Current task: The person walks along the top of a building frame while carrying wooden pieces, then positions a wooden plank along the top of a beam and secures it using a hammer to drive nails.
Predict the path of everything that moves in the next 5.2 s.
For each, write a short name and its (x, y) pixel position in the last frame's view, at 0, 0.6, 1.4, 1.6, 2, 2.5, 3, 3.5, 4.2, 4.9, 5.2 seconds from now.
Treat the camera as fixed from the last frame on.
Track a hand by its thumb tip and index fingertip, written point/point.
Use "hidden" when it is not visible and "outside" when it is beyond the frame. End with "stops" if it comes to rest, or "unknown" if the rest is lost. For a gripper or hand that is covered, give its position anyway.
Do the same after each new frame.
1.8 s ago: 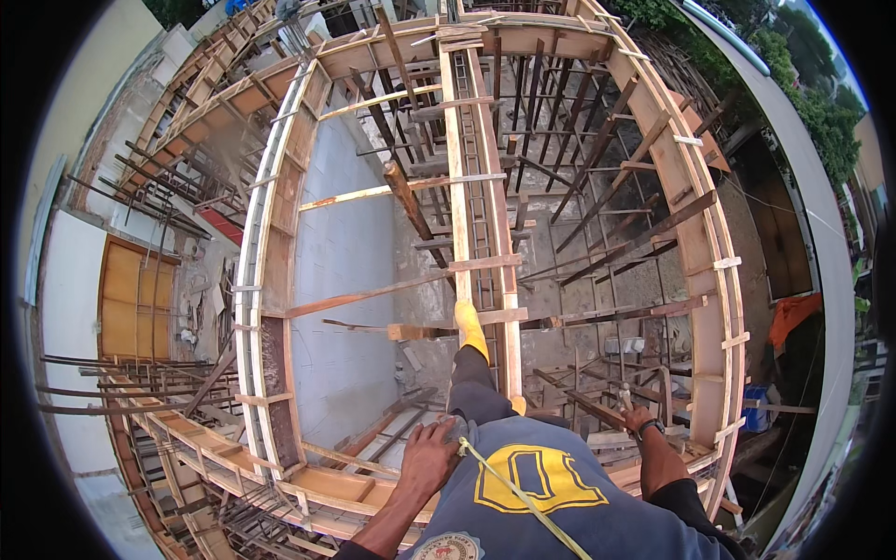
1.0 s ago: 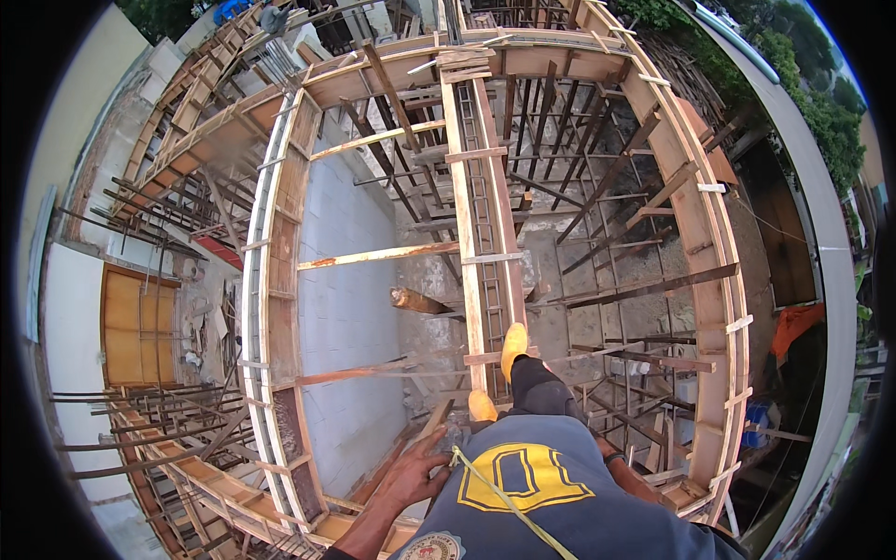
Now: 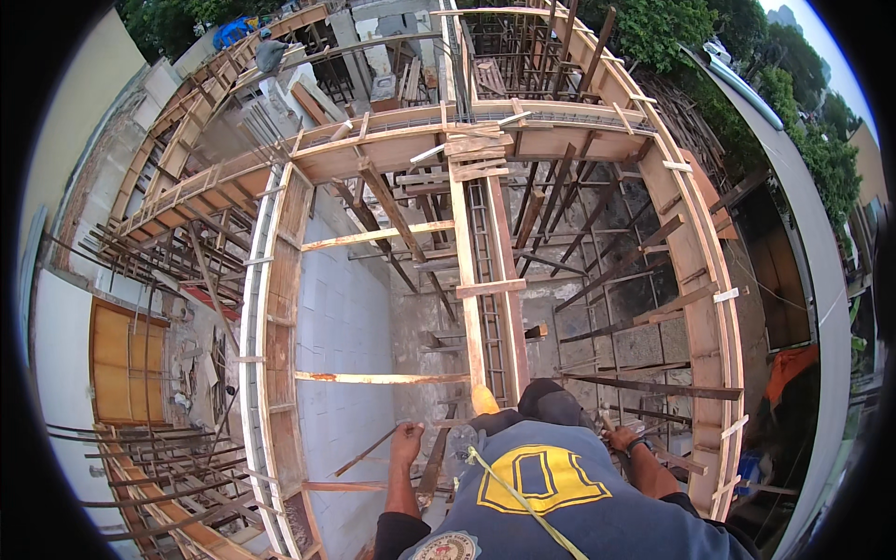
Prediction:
hammer with wooden handle: (610, 427) hidden hidden hidden (539, 102) (486, 108) (473, 126) (472, 125) (492, 111) (519, 88) outside
small wooden block: hidden hidden (472, 121) (472, 121) (472, 121) (472, 121) (472, 121) (460, 129) (433, 111) (389, 160) (387, 185)
left hand: (420, 425)/(416, 426) (392, 222)/(388, 231) (364, 191)/(355, 215) (373, 200)/(364, 221) (368, 213)/(357, 236) (416, 130)/(410, 134) (476, 122)/(476, 120) (471, 137)/(474, 132) (435, 113)/(430, 112) (401, 154)/(384, 172) (396, 175)/(389, 198)
right hand: (601, 432)/(607, 444) (604, 319)/(613, 325) (566, 215)/(579, 224) (567, 189)/(579, 200) (535, 99)/(545, 108) (482, 104)/(482, 109) (469, 123)/(470, 128) (473, 123)/(469, 125) (488, 110)/(488, 112) (519, 90)/(529, 91) (470, 7)/(472, 3)

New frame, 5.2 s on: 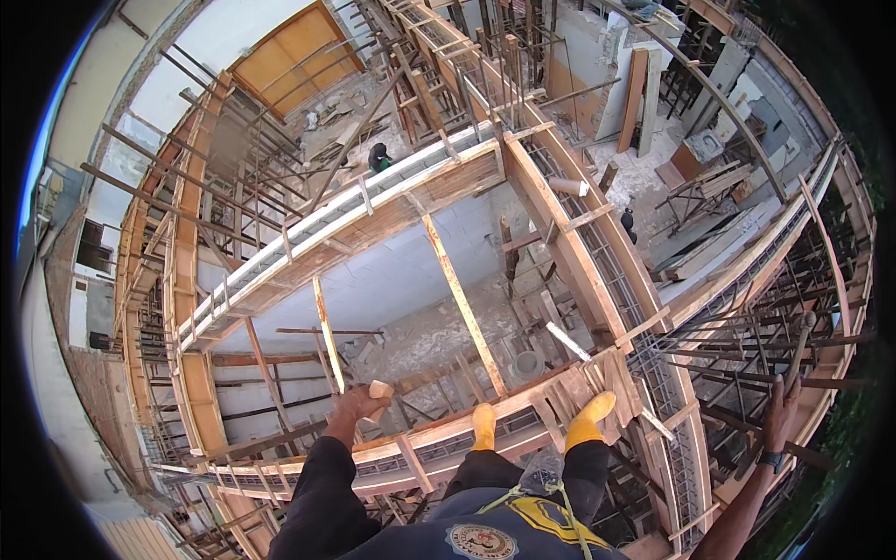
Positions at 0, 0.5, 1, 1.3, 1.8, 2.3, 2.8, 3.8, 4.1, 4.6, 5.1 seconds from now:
hammer with wooden handle: (794, 370) (641, 483) (600, 472) (577, 464) (543, 452) (528, 448) (477, 436) (460, 455) (454, 459) (442, 469) (451, 463)
small wooden block: (379, 391) (356, 370) (378, 355) (371, 371) (350, 379) (377, 397) (475, 413) (453, 430) (450, 426) (443, 446) (454, 437)
left hand: (388, 403)/(373, 393) (375, 373)/(353, 363) (385, 369)/(367, 362) (382, 378)/(366, 368) (360, 380)/(348, 375) (395, 398)/(390, 381) (475, 406)/(479, 410) (454, 421)/(455, 424) (452, 424)/(454, 426) (436, 442)/(436, 443) (453, 438)/(453, 441)
right hand: (774, 384)/(790, 373) (632, 489)/(636, 496) (601, 492)/(607, 499) (586, 425)/(590, 430) (535, 462)/(551, 460) (522, 455)/(532, 451) (476, 443)/(481, 435) (593, 420)/(602, 408) (602, 409)/(611, 398) (617, 401)/(626, 391) (630, 389)/(638, 386)

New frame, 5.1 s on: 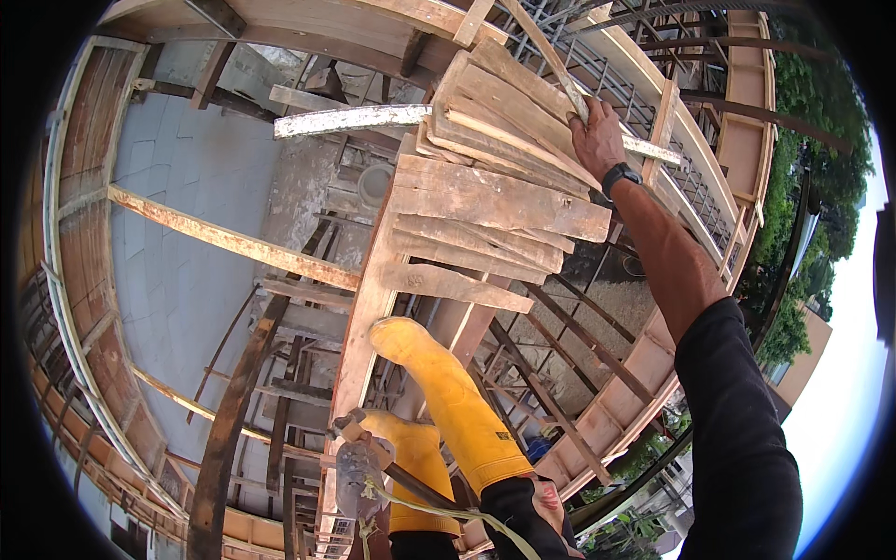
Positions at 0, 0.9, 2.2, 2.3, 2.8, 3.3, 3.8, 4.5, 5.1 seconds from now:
hammer with wooden handle: (395, 470) (401, 469) (375, 515) (380, 522) (382, 538) (395, 543) (362, 537) (385, 498) (384, 491)
small wooden block: (358, 435) (369, 434) (324, 481) (319, 492) (318, 522) (327, 524) (352, 532) (339, 462) (345, 455)
bundle of short wooden slats: (525, 105) (521, 100) (417, 292) stops
short flat wooden plank: hidden hidden hidden hidden hidden hidden (457, 274) (479, 192) (477, 259)
left hand: (359, 438)/(366, 435) (374, 438)/(379, 435) (335, 488)/(316, 474) (327, 502)/(317, 481) (309, 531)/(321, 507) (323, 534)/(332, 509) (339, 529)/(348, 518) (326, 453)/(335, 449) (340, 446)/(342, 441)
right hand: (571, 116)/(580, 100) (550, 143)/(564, 113) (460, 487)/(452, 430) (425, 516)/(409, 459) (355, 521)/(331, 453) (398, 495)/(397, 413) (502, 448)/(531, 360) (520, 265)/(534, 224) (526, 240)/(546, 209)

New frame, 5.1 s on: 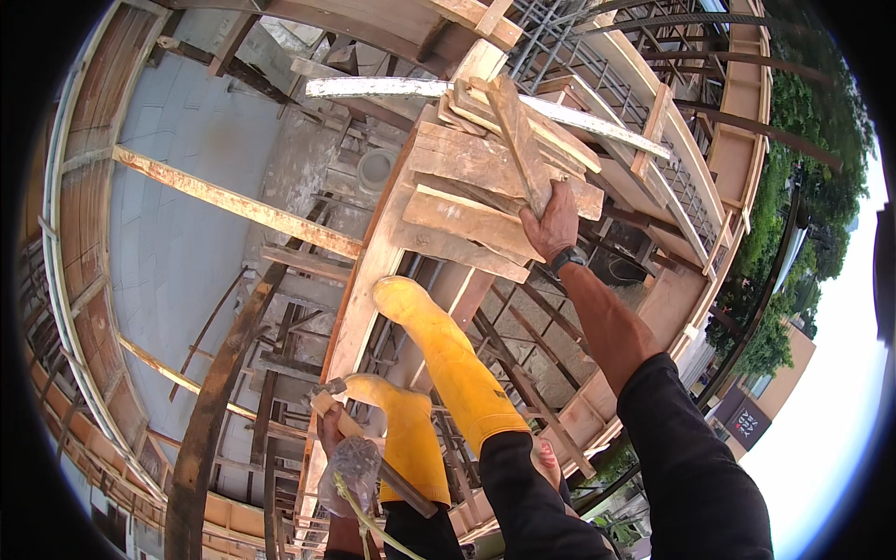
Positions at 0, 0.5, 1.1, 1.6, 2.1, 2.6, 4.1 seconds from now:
hammer with wooden handle: (375, 456) (372, 442) (379, 444) (382, 452) (379, 445) (379, 465) (621, 526)
small wooden block: (337, 417) (342, 404) hidden hidden (351, 397) (339, 409) (599, 529)
bundle of short wooden slats: (539, 126) (510, 94) (493, 96) (528, 108) (461, 268) (462, 279) hidden
left hand: (333, 407)/(335, 404) (350, 405)/(334, 403) (340, 401)/(337, 402) (345, 406)/(342, 405) (344, 413)/(340, 410) (342, 418)/(337, 411) (584, 541)/(596, 514)
right hand: (525, 209)/(544, 182) (538, 140)/(544, 112) (518, 144)/(534, 117) (543, 169)/(562, 135) (462, 293)/(471, 261) (463, 306)/(471, 272) unknown

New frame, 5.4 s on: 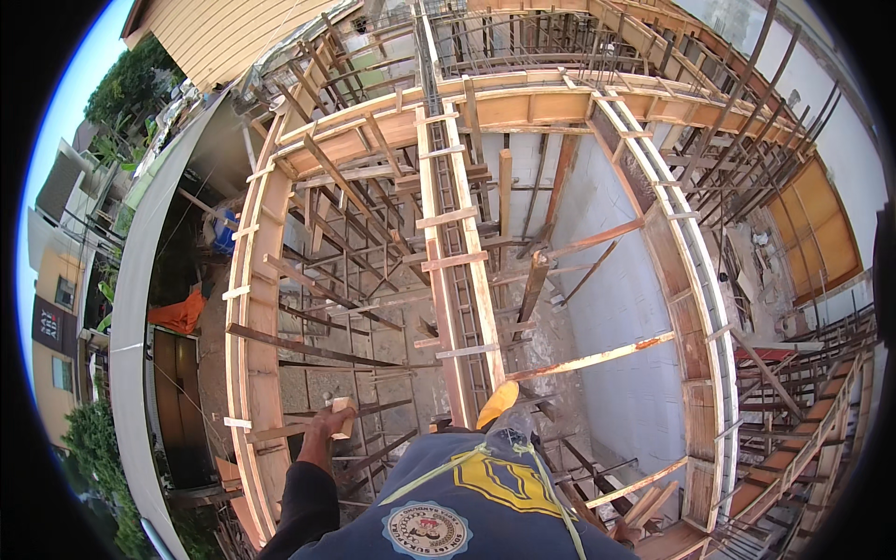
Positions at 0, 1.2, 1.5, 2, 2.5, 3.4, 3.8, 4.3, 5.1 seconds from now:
hammer with wooden handle: (332, 423) (350, 268) (359, 251) (361, 151) (356, 78) (353, 76) (337, 63) (381, 40) (403, 30)
small wooden block: (342, 416) (358, 256) (368, 237) (366, 146) (362, 75) (360, 77) (344, 63) (392, 37) (401, 32)
bundle of short wooden slats: (644, 510) (535, 233) (518, 133) (495, 128) (481, 58) (433, 30) (450, 28) (470, 45) (491, 29)
left hand: (351, 414)/(343, 413) (367, 245)/(364, 261) (370, 228)/(364, 244) (373, 138)/(371, 153) (368, 71)/(365, 80) (363, 72)/(361, 82) (347, 60)/(345, 67) (394, 34)/(392, 40) (407, 30)/(402, 35)
right hand: (613, 512)/(630, 516) (524, 249)/(550, 249) (503, 139)/(521, 138) (481, 136)/(504, 138) (470, 62)/(484, 62) (427, 27)/(434, 32) (442, 29)/(454, 30) (457, 45)/(471, 48) (484, 28)/(493, 31)

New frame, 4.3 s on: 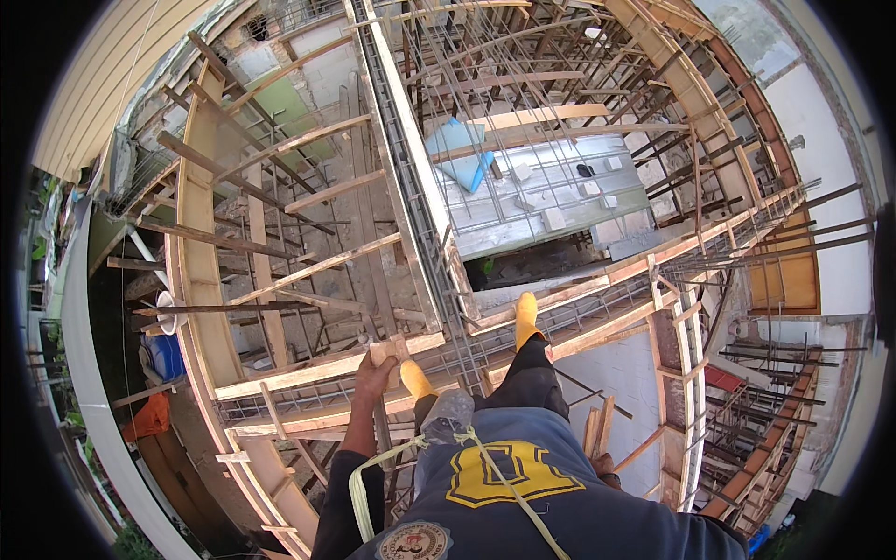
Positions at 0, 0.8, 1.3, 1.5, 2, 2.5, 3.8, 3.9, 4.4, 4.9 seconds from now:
hammer with wooden handle: (379, 407) (462, 433) (400, 471) (357, 474) (306, 463) (292, 408) (336, 302) (342, 299) (339, 286) (344, 287)
small wooden block: (388, 350) (435, 391) (380, 431) (344, 439) (292, 423) (286, 371) (337, 278) (344, 276) (346, 267) (352, 271)
bundle of short wooden slats: (599, 437) (614, 285) (488, 310) (474, 329) (473, 335) (462, 347) (434, 311) (443, 323) (484, 388) (476, 381)
left hand: (398, 360)/(388, 354) (450, 384)/(434, 387) (393, 427)/(381, 429) (354, 437)/(346, 437) (296, 419)/(291, 417) (293, 365)/(288, 361) (339, 271)/(337, 270) (345, 270)/(344, 269) (350, 264)/(347, 257) (354, 267)/(353, 261)
right hand: (581, 453)/(604, 457) (604, 287)/(610, 278) (485, 322)/(490, 306) (462, 340)/(472, 322) (458, 343)/(476, 328) (446, 351)/(468, 335) (426, 328)/(443, 323) (434, 341)/(451, 337) (470, 387)/(492, 386) (480, 361)/(503, 368)

